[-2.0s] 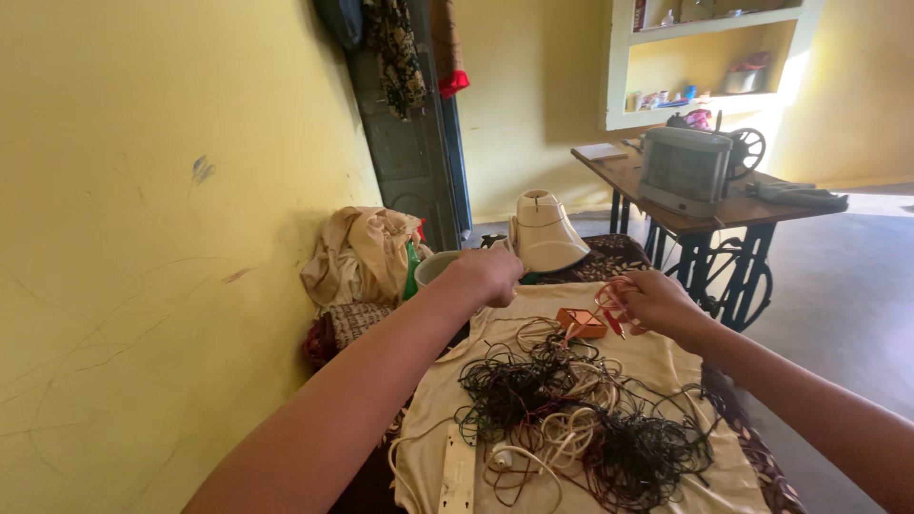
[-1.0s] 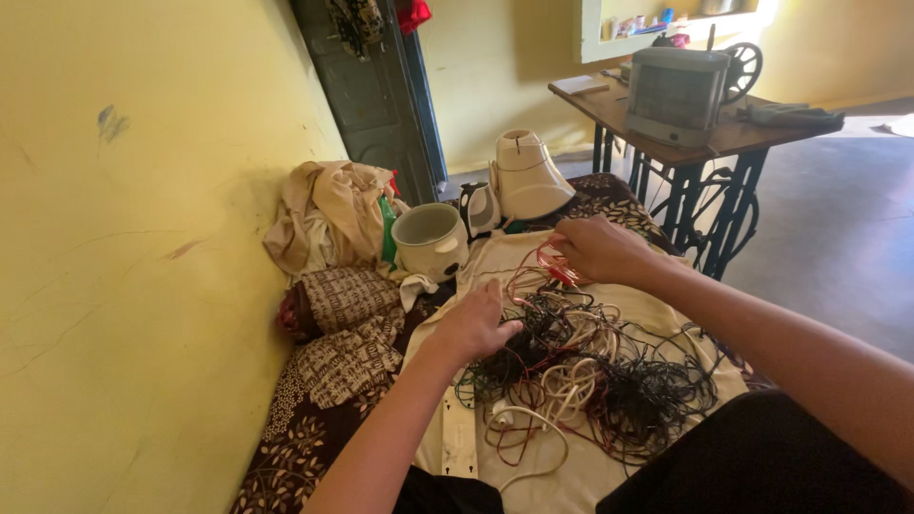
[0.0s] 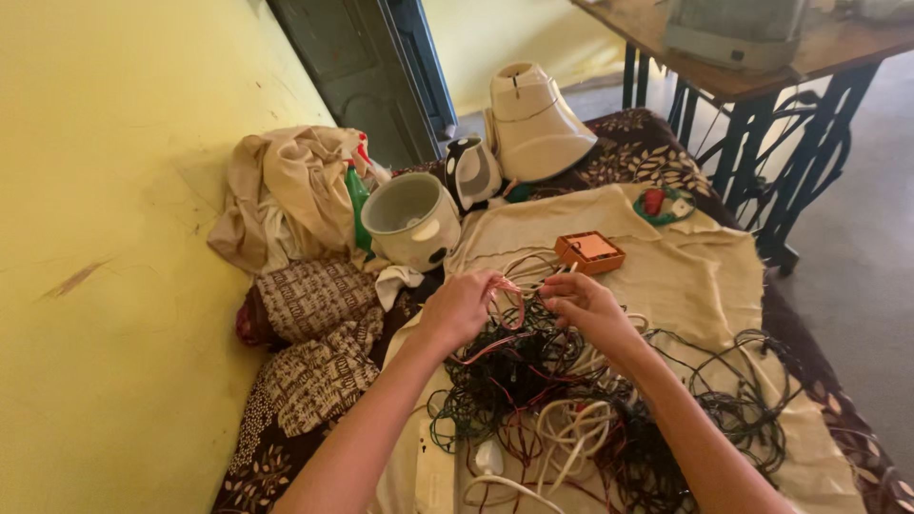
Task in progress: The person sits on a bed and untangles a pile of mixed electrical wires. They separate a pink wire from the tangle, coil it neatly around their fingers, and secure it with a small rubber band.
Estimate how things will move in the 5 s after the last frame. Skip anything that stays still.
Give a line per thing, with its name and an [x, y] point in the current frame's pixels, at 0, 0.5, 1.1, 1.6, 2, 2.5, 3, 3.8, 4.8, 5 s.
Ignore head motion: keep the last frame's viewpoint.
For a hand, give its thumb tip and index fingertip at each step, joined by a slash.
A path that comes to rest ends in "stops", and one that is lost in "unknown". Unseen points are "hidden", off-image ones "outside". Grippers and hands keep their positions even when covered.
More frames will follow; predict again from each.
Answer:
pink wire with red and white plugs: [504, 304] [491, 318] [501, 348] [512, 333] [500, 363] [528, 330] [621, 277] [570, 269] [458, 339] [479, 317]
tangled pile of mixed wires: [586, 393] [566, 408] [558, 408] [555, 406] [560, 414] [558, 407] [563, 408] [546, 401] [552, 403] [560, 396]
left hand: [491, 291]/[495, 283] [478, 306]/[490, 301] [491, 345]/[484, 339] [500, 326]/[498, 315] [517, 351]/[509, 354] [498, 317]/[487, 314] [470, 322]/[468, 326] [522, 333]/[516, 338] [507, 359]/[515, 360] [494, 335]/[499, 338]
right hand: [549, 299]/[545, 282] [508, 343]/[514, 329] [521, 330]/[513, 329] [524, 338]/[519, 330] [531, 350]/[536, 321] [542, 323]/[550, 323] [709, 258]/[705, 258] [646, 223]/[637, 217] [528, 364]/[514, 336] [528, 357]/[527, 329]

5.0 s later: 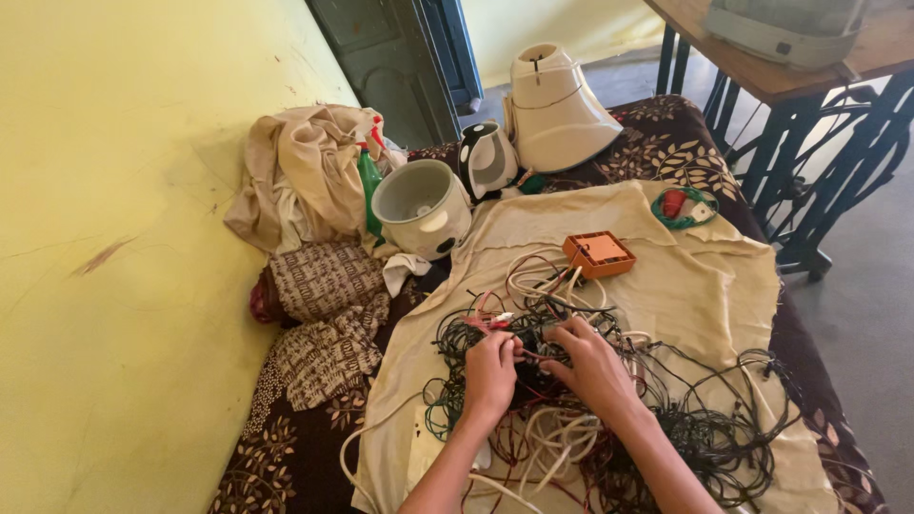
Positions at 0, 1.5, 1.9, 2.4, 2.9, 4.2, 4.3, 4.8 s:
pink wire with red and white plugs: [496, 320] [514, 333] [573, 329] [616, 411] [544, 369] [651, 301] [649, 288] [595, 333]
tangled pile of mixed wires: [586, 397] [583, 404] [568, 409] [585, 413] [586, 408] [585, 407] [584, 402] [570, 428]
left hand: [511, 339]/[518, 342] [499, 332]/[494, 328] [492, 330]/[497, 316] [535, 351]/[531, 335] [522, 343]/[520, 336] [567, 330]/[584, 314] [573, 337]/[589, 321] [585, 356]/[584, 327]
right hand: [545, 370]/[547, 338] [532, 354]/[527, 344] [603, 336]/[580, 323] [689, 323]/[685, 301] [560, 377]/[550, 367] [686, 312]/[678, 291] [690, 311]/[681, 288] [629, 362]/[615, 342]

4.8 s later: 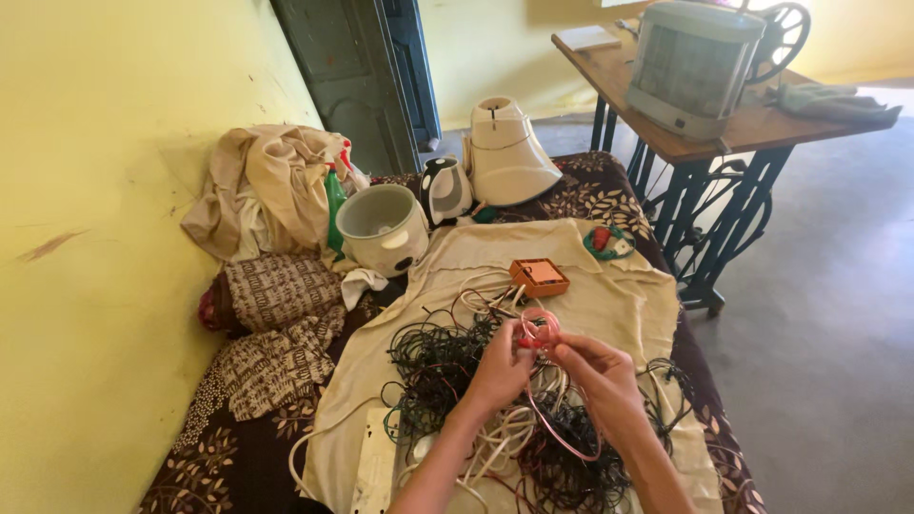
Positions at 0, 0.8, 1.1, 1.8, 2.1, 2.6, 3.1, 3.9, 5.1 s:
pink wire with red and white plugs: [537, 331] [462, 346] [456, 335] [374, 277] [426, 314] [502, 337] [501, 345] [506, 392] [687, 356]
tangled pile of mixed wires: [507, 397] [507, 397] [507, 397] [519, 412] [517, 407] [509, 408] [513, 401] [509, 401] [501, 428]
left hand: [529, 350]/[529, 328] [457, 318]/[464, 328] [455, 313]/[470, 324] [378, 245]/[382, 261] [429, 315]/[424, 315] [501, 339]/[498, 345] [473, 346]/[480, 327] [496, 364]/[525, 386] [460, 383]/[455, 387]
right hand: [562, 352]/[552, 337] [492, 418]/[495, 389] [526, 456]/[514, 439] [550, 402]/[548, 391] [574, 383]/[574, 372] [521, 349]/[542, 339] [539, 347]/[530, 350] [511, 443]/[505, 405] [699, 378]/[699, 367]

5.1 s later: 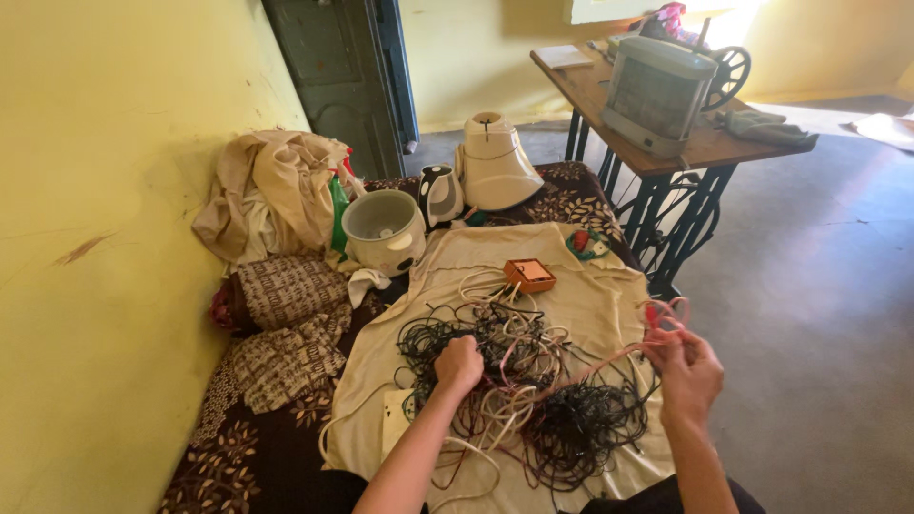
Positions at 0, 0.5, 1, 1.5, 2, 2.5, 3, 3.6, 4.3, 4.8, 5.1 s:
pink wire with red and white plugs: [660, 323] [785, 256] [653, 279] [612, 335] [619, 327] [530, 388] [533, 397] [513, 313] [554, 288] [582, 310] [569, 308]
tangled pile of mixed wires: [514, 385] [526, 383] [533, 381] [533, 381] [533, 381] [533, 381] [533, 381] [547, 363] [556, 360] [556, 381] [550, 380]
left hand: [475, 354]/[471, 357] [547, 336]/[532, 343] [534, 306]/[540, 308] [548, 289]/[565, 289] [522, 215]/[542, 210] [512, 275]/[529, 273] [511, 345]/[518, 340] [512, 325]/[506, 305] [543, 302]/[544, 291] [561, 337]/[563, 325] [544, 333]/[541, 333]
right hand: [668, 338]/[668, 331] [798, 259]/[797, 254] [677, 275]/[671, 265] [640, 333]/[642, 319] [639, 333]/[635, 322] [558, 391]/[547, 384] [557, 395]/[545, 391] [568, 333]/[563, 331] [585, 325]/[580, 327] [567, 334]/[560, 323] [561, 347]/[570, 313]

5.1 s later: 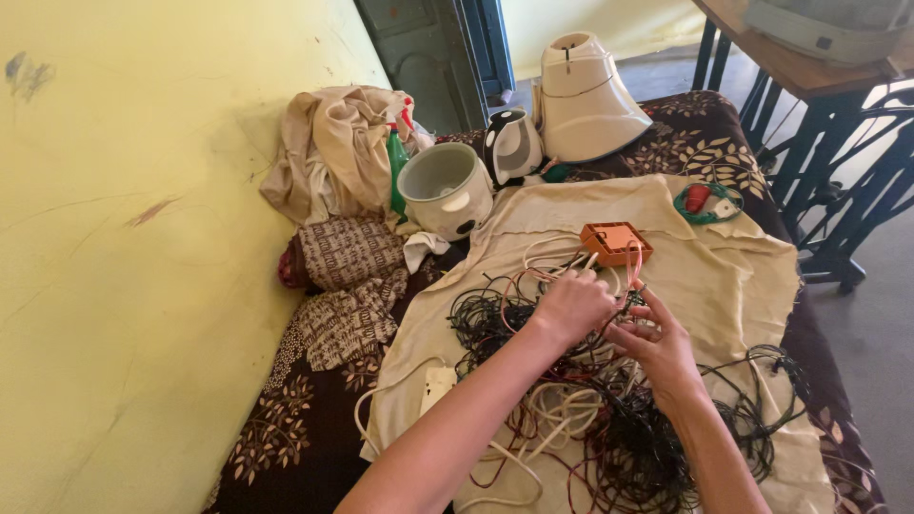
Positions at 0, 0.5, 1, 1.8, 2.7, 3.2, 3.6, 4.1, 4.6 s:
pink wire with red and white plugs: [633, 278] [584, 286] [640, 313] [832, 319] [669, 294] [550, 253] [564, 259] [627, 323] [661, 316]
tangled pile of mixed wires: [593, 374] [586, 374] [593, 374] [635, 369] [615, 376] [623, 379] [615, 378] stops
left hand: [595, 310]/[593, 310] [634, 334]/[626, 317] [560, 279]/[552, 283] [647, 293]/[650, 256] [707, 287]/[721, 294] [556, 223]/[562, 254] [573, 240]/[577, 266] [567, 268]/[562, 271] [632, 305]/[658, 298]
right hand: [613, 331]/[634, 285] [628, 329]/[624, 301] [650, 315]/[650, 309] [852, 299]/[818, 306] [696, 314]/[685, 312] [691, 316]/[681, 318] [651, 321]/[657, 317] [677, 323]/[668, 330] [669, 316]/[669, 314]

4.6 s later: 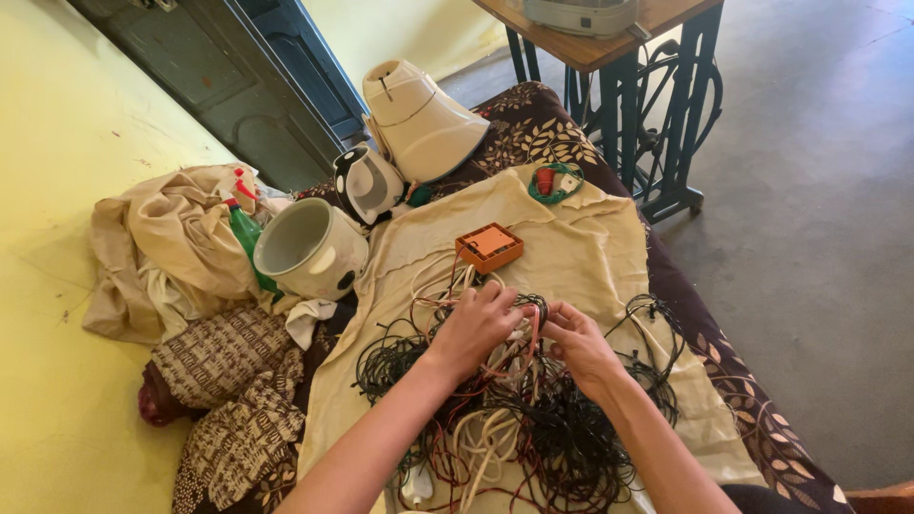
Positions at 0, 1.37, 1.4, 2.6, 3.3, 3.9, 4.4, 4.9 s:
pink wire with red and white plugs: [528, 326] [548, 329] [549, 329] [546, 341] [552, 334] [544, 337] [543, 346] [555, 345]
left hand: [498, 325]/[517, 311] [535, 342]/[519, 328] [536, 343]/[522, 333] [521, 327]/[529, 315] [546, 340]/[544, 313] [546, 334]/[538, 325] [538, 337]/[537, 331] [536, 338]/[540, 337]
right hand: [537, 322]/[537, 319] [553, 326]/[570, 310] [553, 326]/[570, 310] [557, 311]/[553, 295] [554, 321]/[551, 318] [564, 334]/[537, 323] [558, 342]/[556, 320] [569, 359]/[575, 300]

